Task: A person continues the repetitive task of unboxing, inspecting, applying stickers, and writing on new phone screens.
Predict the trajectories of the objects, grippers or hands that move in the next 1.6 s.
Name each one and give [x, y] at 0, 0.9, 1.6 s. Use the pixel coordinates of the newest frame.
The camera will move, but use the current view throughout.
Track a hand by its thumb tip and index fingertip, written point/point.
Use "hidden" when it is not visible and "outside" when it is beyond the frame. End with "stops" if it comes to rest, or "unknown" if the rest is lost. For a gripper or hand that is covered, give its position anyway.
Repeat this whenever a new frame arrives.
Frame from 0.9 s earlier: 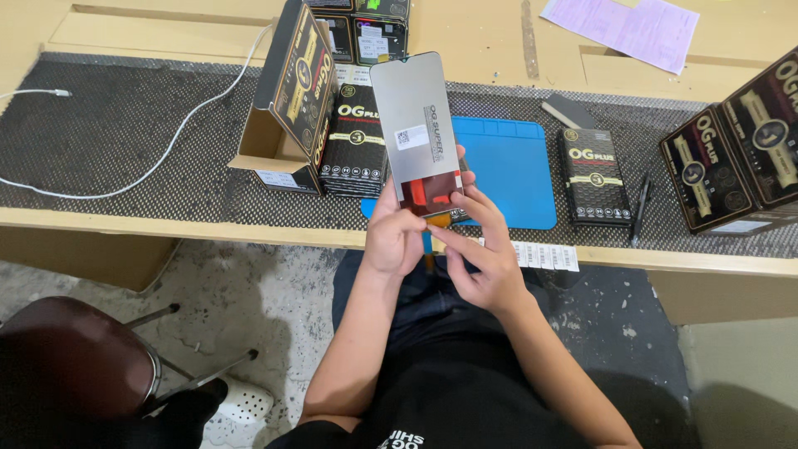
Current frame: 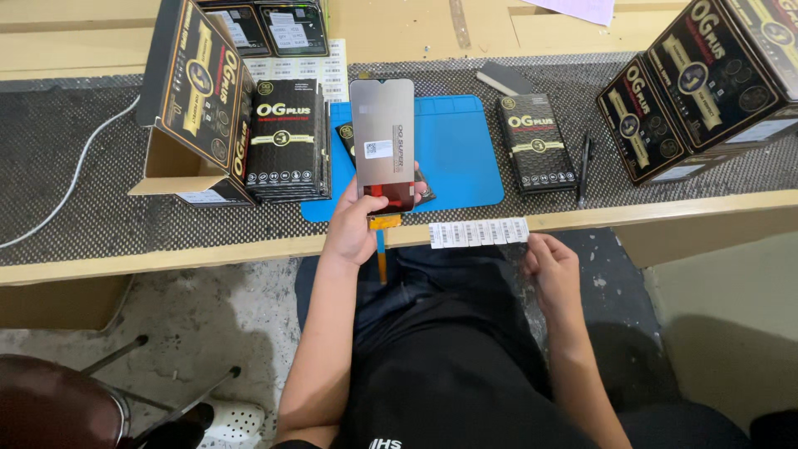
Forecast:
small white sticker: [522, 229] [381, 178] [377, 173]
right hand: [532, 236]/[520, 240] [383, 178]/[399, 175] [376, 177]/[392, 173]

